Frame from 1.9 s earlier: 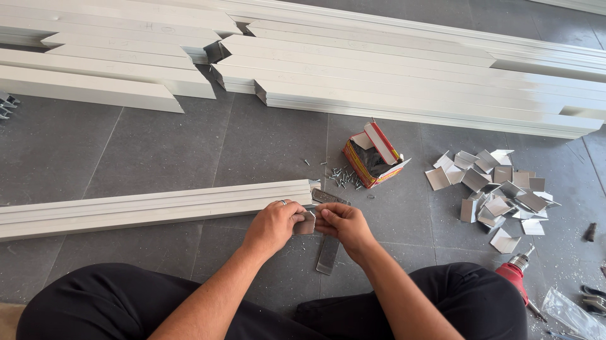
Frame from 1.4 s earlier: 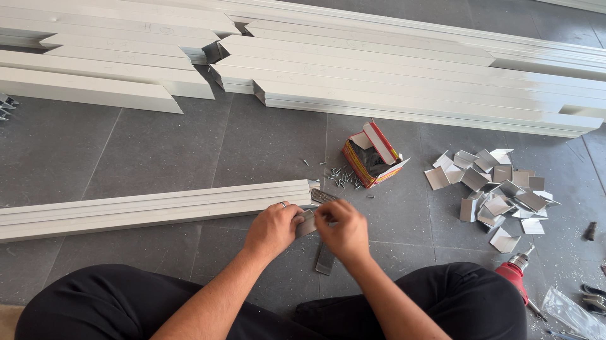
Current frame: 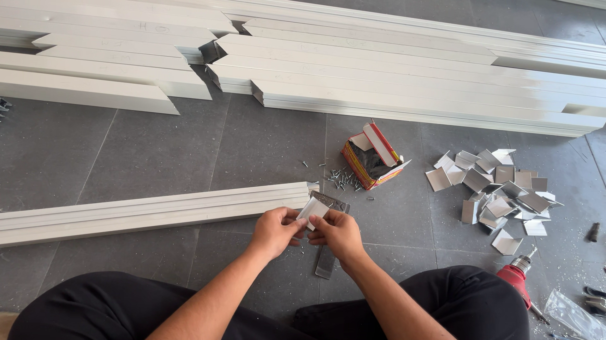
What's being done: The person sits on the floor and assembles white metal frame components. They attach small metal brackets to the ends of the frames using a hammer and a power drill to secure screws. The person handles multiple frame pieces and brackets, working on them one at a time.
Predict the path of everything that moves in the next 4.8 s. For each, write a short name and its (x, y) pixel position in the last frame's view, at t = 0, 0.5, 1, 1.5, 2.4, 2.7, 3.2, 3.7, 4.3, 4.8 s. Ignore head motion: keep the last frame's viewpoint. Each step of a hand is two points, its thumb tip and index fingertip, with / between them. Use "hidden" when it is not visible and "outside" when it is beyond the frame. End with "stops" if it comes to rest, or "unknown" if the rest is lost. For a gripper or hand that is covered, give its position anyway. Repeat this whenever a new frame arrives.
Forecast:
small aluminium angle bracket: (313, 212) (314, 210) (333, 203) (328, 195) (325, 190) (310, 189) stops
steel L-shaped square ruler: (328, 253) (328, 253) (328, 253) (328, 253) (328, 253) (328, 253) (328, 253) (339, 245) (374, 246) (363, 202)
left hand: (305, 219)/(302, 217) (310, 224)/(309, 228) (303, 219)/(296, 184) (305, 214)/(301, 172) (315, 212)/(305, 172) (315, 209)/(309, 171) (319, 205)/(308, 175) stops
right hand: (312, 215)/(312, 224) (315, 214)/(313, 221) (339, 206)/(342, 211) (326, 200)/(331, 192) (332, 194)/(335, 184) (315, 190)/(324, 191) (323, 200)/(324, 195) (346, 236)/(336, 224) (379, 231)/(359, 228) (366, 213)/(361, 199)

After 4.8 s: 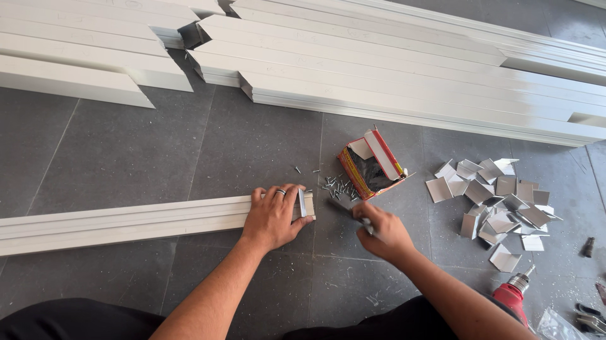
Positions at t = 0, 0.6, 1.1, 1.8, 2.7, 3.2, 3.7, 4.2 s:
steel L-shaped square ruler: (358, 213) (336, 200) (336, 199) (340, 201) (332, 211) (330, 211) (334, 210) (335, 205)
left hand: (310, 219)/(298, 188) (312, 220)/(299, 187) (312, 221)/(300, 186) (311, 222)/(301, 185) (305, 235)/(298, 189) (303, 233)/(300, 189) (304, 231)/(300, 189) (309, 228)/(296, 192)
right hand: (363, 230)/(358, 215) (339, 202)/(338, 197) (335, 204)/(338, 198) (333, 205)/(336, 202) (332, 217)/(331, 206) (330, 216)/(328, 206) (325, 215)/(324, 205) (324, 216)/(326, 205)

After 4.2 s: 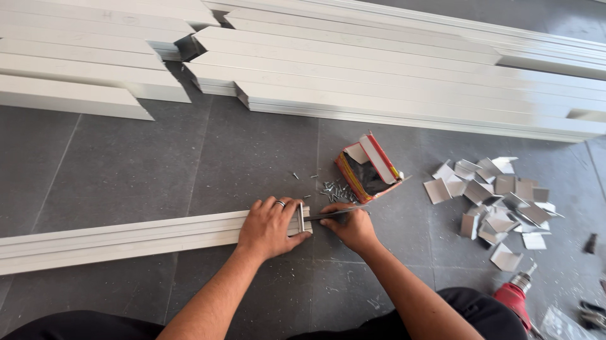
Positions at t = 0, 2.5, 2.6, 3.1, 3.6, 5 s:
metal-handled hammer: hidden hidden (500, 326) (379, 275) (375, 271) (337, 276)
left hand: (309, 237)/(295, 201) (306, 241)/(292, 200) (306, 240)/(292, 200) (304, 238)/(291, 202) (303, 236)/(292, 202) (293, 240)/(290, 200)

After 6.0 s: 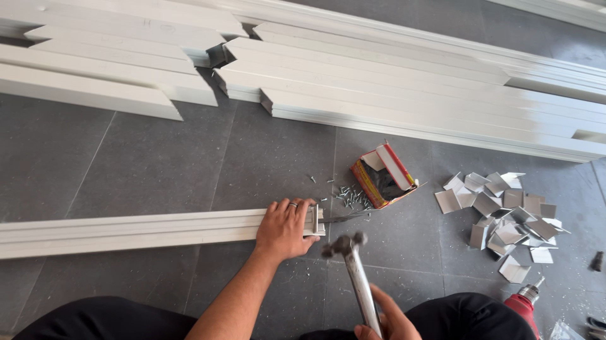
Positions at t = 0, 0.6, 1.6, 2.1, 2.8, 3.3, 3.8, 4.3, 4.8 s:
small aluminium angle bracket: (313, 219) (312, 223) (312, 220) (313, 219) (313, 219) (311, 218) (314, 219) (333, 219) (370, 233)
long white metal frame profile: (163, 229) (163, 229) (163, 229) (163, 229) (163, 229) (163, 229) (163, 229) (163, 229) (220, 242)
steel L-shaped square ruler: (347, 217) (347, 217) (347, 217) (347, 217) (347, 217) (346, 214) (345, 209) (458, 229) (458, 229)
metal-handled hammer: (361, 286) (333, 256) (335, 252) (340, 247) (369, 264) (377, 263) stops
left hand: (316, 239)/(307, 200) (316, 244)/(303, 192) (315, 243)/(303, 191) (317, 241)/(308, 197) (320, 236)/(307, 201) (320, 237)/(308, 203) (324, 240)/(312, 204) (337, 241)/(326, 203) (374, 254)/(361, 215)
right hand: (362, 313)/(371, 284) (322, 258)/(341, 224) (326, 265)/(335, 224) (336, 275)/(344, 228) (390, 275)/(382, 263) (340, 225)/(340, 216) (342, 227)/(342, 217) (533, 308)/(532, 279) (530, 332)/(539, 312)

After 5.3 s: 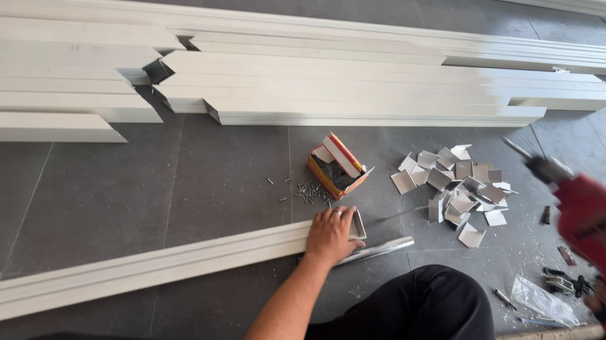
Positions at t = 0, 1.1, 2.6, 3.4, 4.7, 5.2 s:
small aluminium angle bracket: (358, 225) (374, 216) stops
long white metal frame profile: (185, 262) (232, 238) stops
red power drill: (582, 217) (476, 250) (467, 280) (464, 282) (421, 197) (404, 194)
small silver screw: hidden hidden (355, 217) (364, 234) hidden hidden
left hand: (365, 248)/(352, 206) (299, 189)/(294, 187) (342, 213)/(348, 214) (358, 230)/(362, 229) (372, 239)/(368, 210) (375, 236)/(368, 204)
right hand: (546, 275)/(567, 234) (478, 292)/(481, 234) (498, 303)/(468, 291) (487, 309)/(480, 290) (425, 228)/(417, 196) (425, 236)/(407, 195)

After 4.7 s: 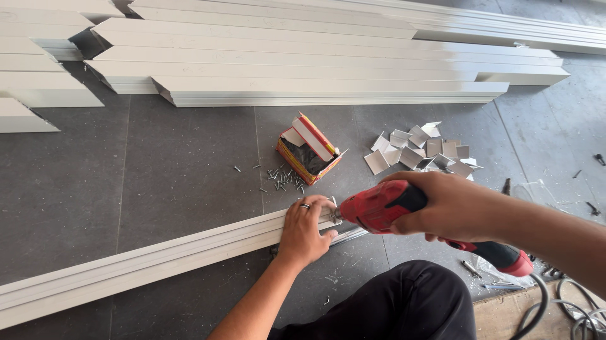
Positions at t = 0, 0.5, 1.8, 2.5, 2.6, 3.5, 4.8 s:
red power drill: (388, 208) (377, 210) (373, 211) (368, 214) (368, 214) (366, 212) (435, 253)
right hand: (391, 231)/(380, 192) (392, 240)/(369, 192) (391, 241)/(363, 196) (391, 245)/(358, 200) (391, 245)/(358, 200) (381, 244)/(359, 196) (458, 274)/(449, 250)

